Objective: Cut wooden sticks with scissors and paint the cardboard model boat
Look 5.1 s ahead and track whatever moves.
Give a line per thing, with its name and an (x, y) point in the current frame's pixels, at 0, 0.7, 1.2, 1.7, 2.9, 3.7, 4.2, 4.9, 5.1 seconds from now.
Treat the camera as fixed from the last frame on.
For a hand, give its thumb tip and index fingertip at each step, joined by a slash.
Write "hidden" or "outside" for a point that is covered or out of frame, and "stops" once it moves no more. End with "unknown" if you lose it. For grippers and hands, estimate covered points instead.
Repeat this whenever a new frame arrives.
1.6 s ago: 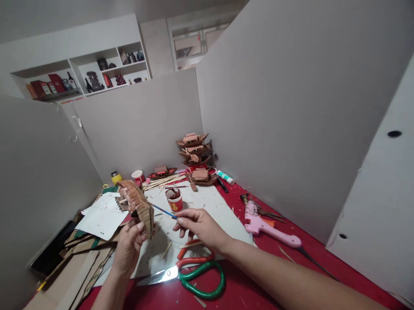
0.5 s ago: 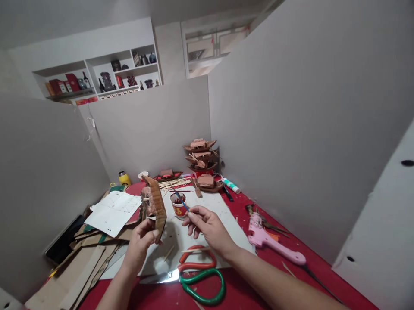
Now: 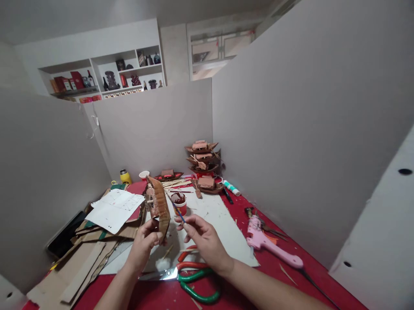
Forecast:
cardboard model boat: (158, 207) (169, 204) (171, 199) (147, 190) (144, 193) (151, 195) (148, 194) (150, 201) (153, 197)
blue paintbrush: (179, 214) (168, 237) (179, 232) (196, 191) (195, 194) (210, 198) (195, 203) (152, 209) (167, 201)
red paper cup of brown paint: (180, 204) (180, 204) (180, 204) (180, 204) (186, 210) stops
left hand: (163, 234)/(166, 229) (169, 237)/(164, 235) (162, 226)/(159, 226) (142, 215)/(138, 214) (131, 211)/(132, 209) (135, 213)/(137, 208) (133, 213)/(136, 206) (140, 218)/(144, 211) (138, 215)/(140, 210)
right hand: (185, 223)/(181, 224) (177, 244)/(171, 241) (184, 237)/(178, 233) (200, 206)/(194, 197) (185, 215)/(187, 197) (205, 198)/(200, 193) (200, 203)/(191, 199) (159, 208)/(151, 207) (173, 202)/(167, 199)

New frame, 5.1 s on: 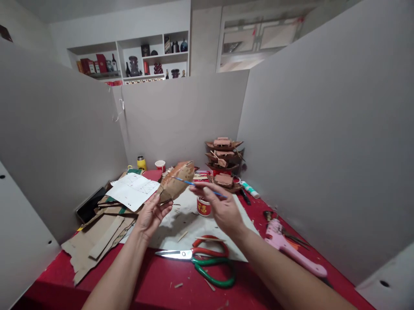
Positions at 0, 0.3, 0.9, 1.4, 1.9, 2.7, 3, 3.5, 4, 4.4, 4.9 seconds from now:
cardboard model boat: (176, 182) (168, 180) (169, 181) (167, 180) (169, 182) (174, 184) (184, 188) (189, 189) stops
blue paintbrush: (197, 186) (236, 185) (212, 193) (216, 190) (219, 190) (240, 189) (233, 189) (235, 188) (237, 190) (226, 198) (239, 193)
left hand: (161, 196)/(163, 192) (155, 194)/(158, 189) (154, 193)/(157, 188) (154, 195)/(156, 189) (156, 196)/(156, 192) (162, 197)/(162, 193) (169, 202)/(168, 197) (174, 203)/(173, 198) (177, 204)/(172, 199) stops
right hand: (205, 188)/(197, 184) (236, 181)/(228, 184) (207, 193)/(209, 194) (211, 190)/(213, 191) (216, 191)/(213, 193) (245, 185)/(240, 186) (246, 189)/(239, 188) (245, 191)/(239, 188) (245, 194)/(239, 190) (237, 201)/(231, 197) (244, 196)/(238, 192)

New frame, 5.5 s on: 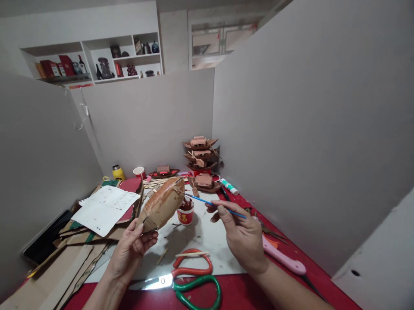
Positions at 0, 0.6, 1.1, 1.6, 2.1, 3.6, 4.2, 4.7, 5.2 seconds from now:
cardboard model boat: (162, 204) (162, 205) (163, 204) (163, 204) (163, 203) (147, 198) (144, 202) stops
blue paintbrush: (211, 204) (213, 205) (213, 208) (208, 209) (216, 202) (199, 204) (193, 203) (199, 204) (202, 201)
left hand: (147, 226)/(145, 220) (146, 225)/(142, 220) (147, 225)/(144, 220) (147, 225)/(144, 220) (146, 224)/(144, 219) (130, 217)/(130, 212) stops
right hand: (216, 210)/(210, 205) (220, 209)/(213, 204) (219, 211)/(213, 205) (216, 213)/(210, 206) (219, 207)/(215, 201) (199, 201)/(197, 203) (191, 198)/(192, 200) (202, 201)/(200, 201) (206, 198)/(206, 199)

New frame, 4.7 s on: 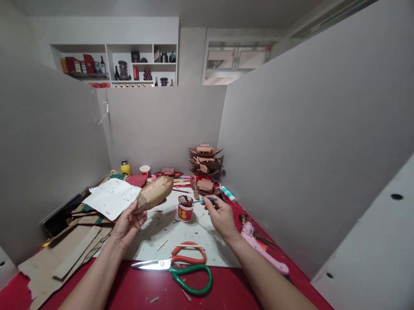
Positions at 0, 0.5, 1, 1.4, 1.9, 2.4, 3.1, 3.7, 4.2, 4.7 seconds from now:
cardboard model boat: (154, 194) (156, 194) (160, 195) (167, 198) (168, 198) (169, 198) (168, 198) stops
blue paintbrush: (202, 201) (205, 199) (218, 194) (200, 206) (209, 198) (198, 209) (202, 208) (200, 213) (189, 222) (184, 225)
left hand: (139, 204)/(138, 201) (140, 205)/(140, 200) (144, 207)/(144, 203) (151, 211)/(150, 208) (152, 210)/(151, 207) (152, 210)/(151, 207) (152, 210)/(150, 207) (149, 210)/(147, 207) stops
right hand: (205, 197)/(202, 198) (209, 195)/(208, 197) (223, 189)/(224, 194) (207, 205)/(205, 207) (216, 198)/(213, 198) (203, 210)/(199, 208) (206, 212)/(202, 207) (205, 218)/(201, 212) (198, 230)/(194, 221) (194, 234)/(188, 225)

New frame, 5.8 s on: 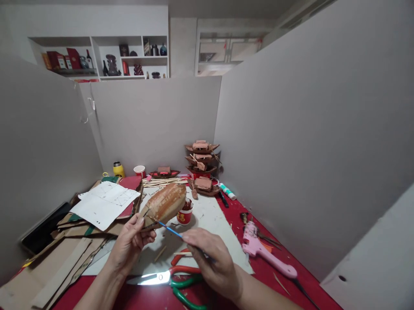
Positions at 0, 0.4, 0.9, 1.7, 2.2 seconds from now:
blue paintbrush: (180, 236) (188, 228) (198, 217) (217, 203) (219, 203)
left hand: (148, 219)/(147, 219) (149, 221)/(149, 219) (147, 218)/(146, 215) (144, 218)/(143, 215) (140, 215)/(140, 211)
right hand: (193, 246)/(186, 238) (198, 234)/(193, 226) (201, 224)/(196, 219) (220, 204)/(216, 203) (220, 203)/(216, 203)

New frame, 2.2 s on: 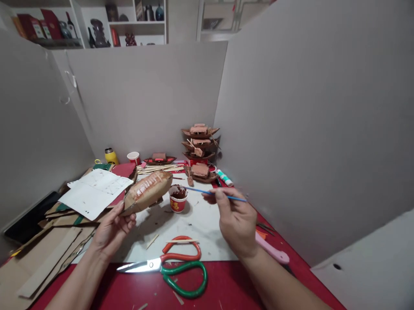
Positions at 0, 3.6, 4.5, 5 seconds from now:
cardboard model boat: (148, 191) (142, 198) (159, 193) (158, 194)
blue paintbrush: (212, 194) (200, 203) (200, 204) (219, 193)
left hand: (127, 206)/(126, 202) (129, 206)/(131, 204) (137, 210)/(136, 204) (136, 210)/(136, 203)
right hand: (213, 194)/(208, 194) (193, 201)/(196, 198) (206, 204)/(202, 204) (225, 192)/(220, 192)

